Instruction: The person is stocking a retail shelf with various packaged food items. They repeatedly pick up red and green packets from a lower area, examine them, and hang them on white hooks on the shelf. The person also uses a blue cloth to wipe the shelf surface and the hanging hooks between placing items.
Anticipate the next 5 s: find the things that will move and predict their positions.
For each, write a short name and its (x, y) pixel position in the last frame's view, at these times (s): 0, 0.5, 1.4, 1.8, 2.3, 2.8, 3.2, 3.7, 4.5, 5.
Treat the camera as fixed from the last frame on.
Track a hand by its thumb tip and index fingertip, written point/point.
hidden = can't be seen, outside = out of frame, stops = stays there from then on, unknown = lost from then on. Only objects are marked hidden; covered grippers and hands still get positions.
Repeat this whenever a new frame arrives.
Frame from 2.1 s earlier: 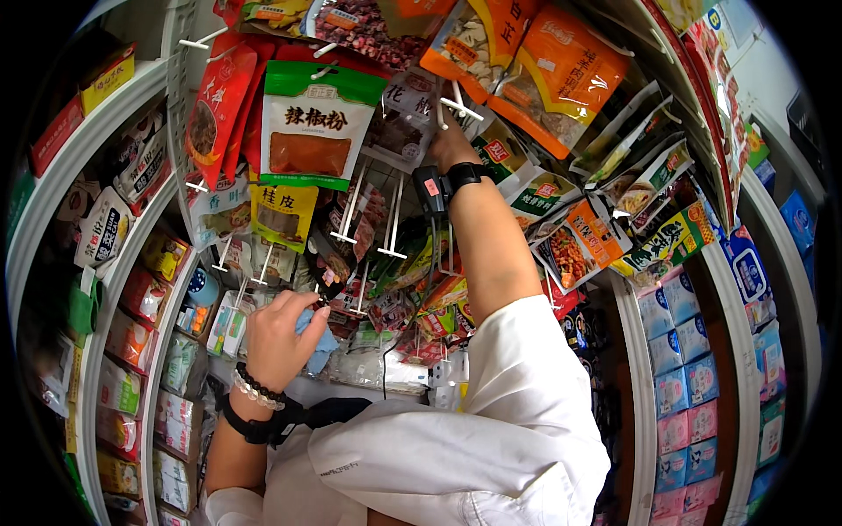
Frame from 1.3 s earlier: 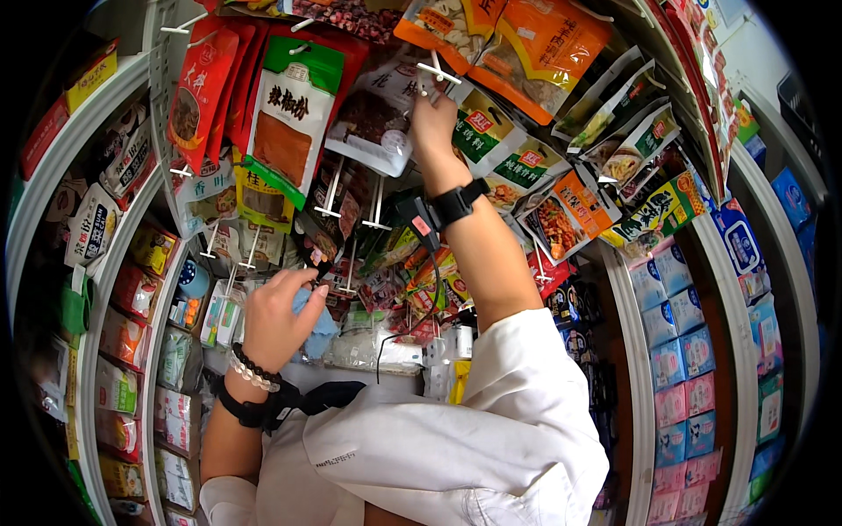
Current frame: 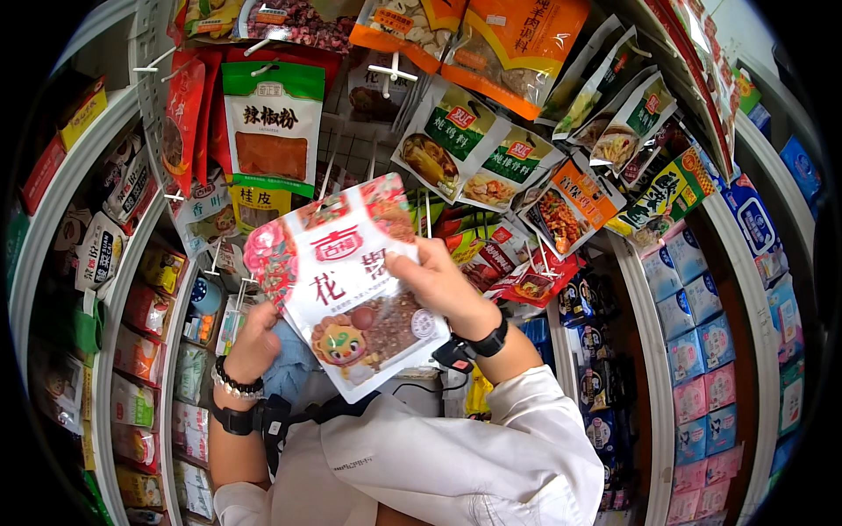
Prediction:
blue cloth: (288, 364) (264, 425) (267, 460) (237, 490) outside outside outside outside (114, 489) (117, 494)
white floral Sichuan pepper packet: (362, 287) (285, 344) (248, 368) (193, 408) (101, 477) (70, 446) (77, 451) hidden (79, 459) (80, 460)
white floral Sichuan pepper packet: (267, 263) (210, 338) hidden hidden hidden hidden hidden hidden hidden hidden
left hand: (282, 314)/(304, 304) (257, 369)/(262, 356) (249, 411)/(241, 386) (209, 446)/(205, 424) (120, 521)/(118, 503) outside/(133, 520) outside/(133, 519) (129, 520)/(128, 509) unknown
right hand: (387, 260)/(368, 250) (300, 330)/(285, 308) (282, 357)/(269, 346) (214, 391)/(203, 375) (104, 471)/(95, 452) unknown

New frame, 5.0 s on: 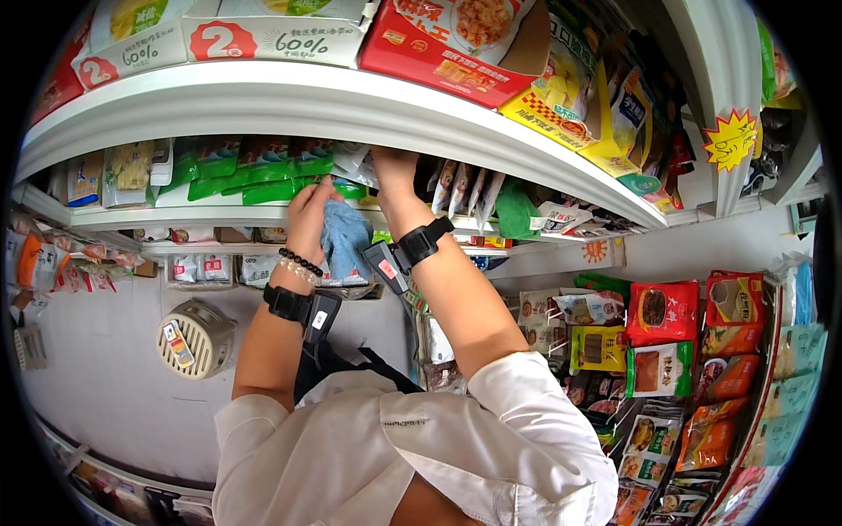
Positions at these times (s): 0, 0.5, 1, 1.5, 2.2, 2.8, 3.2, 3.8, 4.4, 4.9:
blue cloth: (345, 241) (328, 297) (400, 310) (424, 353) (431, 359) (439, 367) (430, 368) (418, 370) (432, 377) (427, 376)
white floral Sichuan pepper packet: (666, 395) (666, 395) (666, 395) (664, 385) (662, 375) (663, 374) (669, 381) (668, 372) (671, 396) (659, 418)
left hand: (329, 180)/(333, 192) (323, 242)/(323, 251) (413, 262)/(411, 272) (435, 311)/(432, 319) (441, 318)/(438, 327) (448, 326)/(444, 333) (438, 326)/(435, 333) (419, 331)/(421, 336) (437, 337)/(437, 343) (431, 336)/(433, 340)
right hand: (371, 133)/(389, 121) (461, 365)/(455, 367) (665, 400)/(664, 394) (679, 386)/(683, 384) (671, 387)/(675, 386) (668, 377)/(674, 386) (652, 375)/(655, 372) (650, 372)/(648, 371) (652, 388)/(652, 392) (644, 416)/(646, 417)

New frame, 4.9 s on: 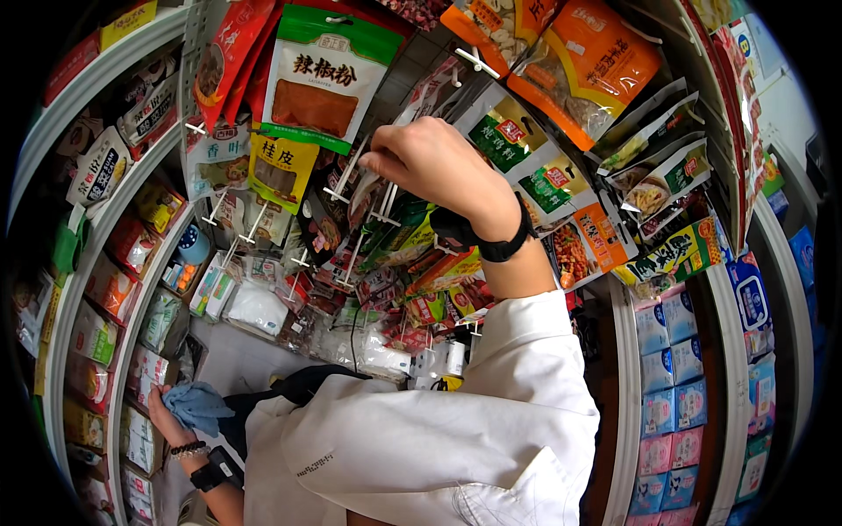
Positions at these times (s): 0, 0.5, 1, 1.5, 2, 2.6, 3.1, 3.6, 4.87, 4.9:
blue cloth: (197, 406) (199, 403) (205, 396) (283, 341) (212, 424) (97, 424) hidden hidden hidden hidden
white floral Sichuan pepper packet: (405, 125) (378, 144) (393, 131) (309, 236) (127, 319) (96, 373) (117, 352) (67, 396) hidden hidden
left hand: (151, 387)/(158, 384) (153, 384)/(160, 381) (164, 367)/(172, 368) (318, 362)/(275, 282) (154, 391)/(146, 369) (105, 425)/(88, 415) unknown
right hand: (372, 158)/(387, 152) (345, 112)/(364, 116) (359, 124)/(381, 140) (304, 326)/(325, 328) (185, 302)/(175, 269) (115, 382)/(111, 381) (125, 364)/(121, 359) (72, 399)/(85, 451) (49, 367)/(49, 367) (49, 367)/(49, 368)

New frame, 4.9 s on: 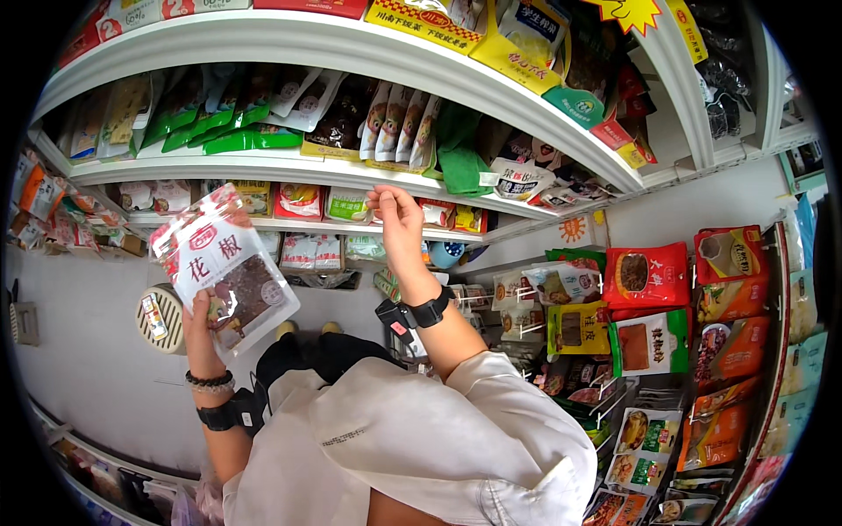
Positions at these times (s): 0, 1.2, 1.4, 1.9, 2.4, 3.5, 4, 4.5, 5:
white floral Sichuan pepper packet: hidden (339, 107) (349, 114) (344, 120) (375, 165) (495, 245) (500, 248) (418, 282) (548, 275)
white floral Sichuan pepper packet: (225, 271) (267, 215) (270, 194) (273, 176) (267, 190) (263, 248) (276, 246) (350, 219) (499, 251)
left hand: (202, 294)/(211, 287) (251, 223)/(258, 218) (258, 194)/(267, 188) (255, 159)/(264, 159) (245, 182)/(256, 183) (221, 256)/(235, 250) (236, 255)/(247, 245) (318, 247)/(324, 234) (476, 345)/(518, 303)
right hand: (382, 195)/(372, 189) (352, 118)/(350, 118) (354, 135)/(359, 128) (343, 141)/(341, 150) (392, 217)/(383, 204) (463, 282)/(443, 315) (467, 286)/(448, 317) (432, 272)/(406, 267) (436, 274)/(417, 270)

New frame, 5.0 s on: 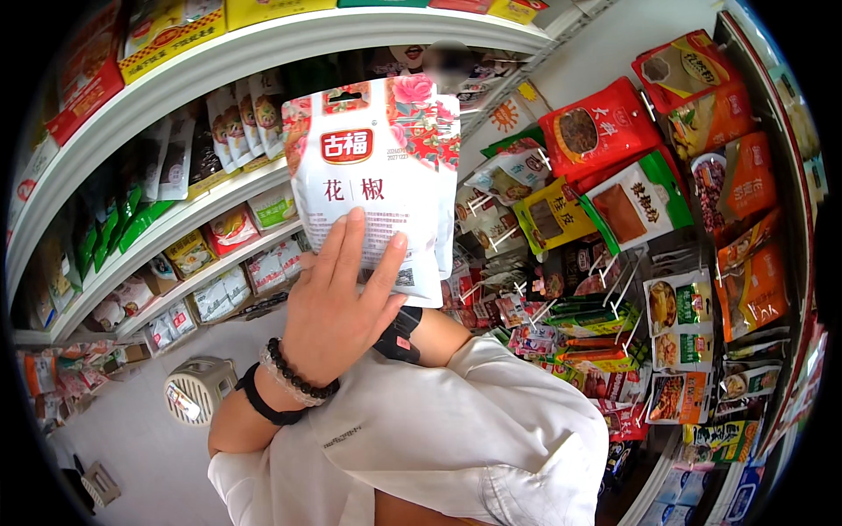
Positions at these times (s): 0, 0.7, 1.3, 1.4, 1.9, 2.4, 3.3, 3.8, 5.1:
white floral Sichuan pepper packet: (176, 158) (176, 158) (185, 157) (192, 156) (179, 177) (208, 197) (350, 191) (342, 189) (174, 357)
white floral Sichuan pepper packet: (445, 184) (290, 230) (184, 345) (185, 344) (178, 289) (182, 277) (207, 325) (209, 320) hidden
white floral Sichuan pepper packet: (362, 191) (265, 232) hidden hidden hidden hidden hidden hidden hidden
left hand: (393, 301)/(401, 239) (305, 298)/(262, 235) (172, 371)/(176, 358) (171, 369)/(176, 358) (158, 299)/(164, 287) (159, 289)/(164, 279) (183, 349)/(185, 341) (184, 346)/(185, 336) (161, 378)/(163, 367)
right hand: (316, 248)/(290, 257) (326, 233)/(311, 244) (187, 166)/(210, 147) (185, 160)/(208, 150) (180, 159)/(190, 139) (216, 211)/(224, 180) (331, 211)/(295, 241) (328, 211)/(289, 252) (172, 167)/(170, 178)

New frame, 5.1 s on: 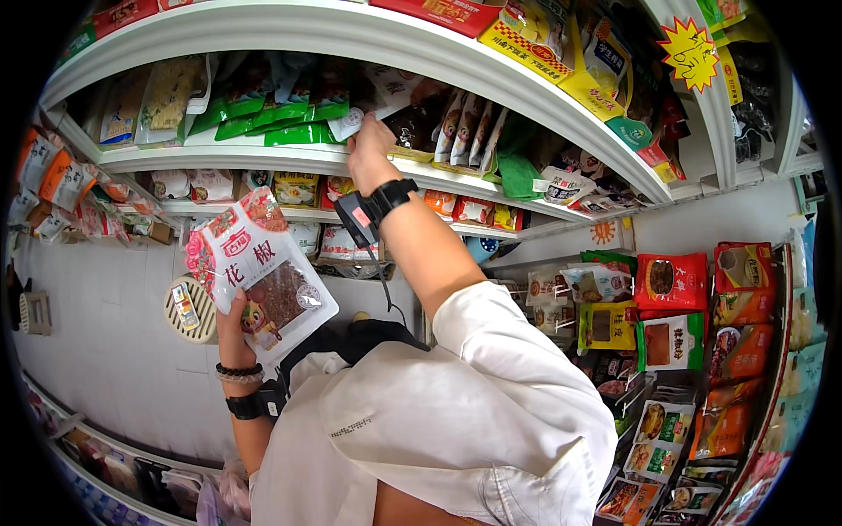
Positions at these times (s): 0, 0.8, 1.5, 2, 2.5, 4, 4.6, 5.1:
white floral Sichuan pepper packet: (371, 101) (488, 245) (420, 277) (638, 409) (657, 402) (695, 391) hidden hidden
white floral Sichuan pepper packet: (263, 279) (274, 277) (278, 281) (398, 276) (451, 309) (655, 412) (665, 393) (669, 397)
white floral Sichuan pepper packet: hidden hidden hidden hidden hidden (493, 329) (501, 332) (573, 361)
left hand: (240, 292)/(242, 280) (239, 290)/(243, 276) (258, 279)/(269, 270) (381, 262)/(380, 258) (438, 299)/(434, 290) (486, 304)/(495, 314) (495, 310)/(501, 319) (564, 352)/(567, 336)
right hand: (371, 111)/(361, 119) (452, 260)/(417, 284) (447, 262)/(430, 278) (618, 430)/(606, 426) (646, 425)/(632, 424) (633, 438)/(625, 426) (646, 421)/(642, 416) (572, 393)/(566, 384)

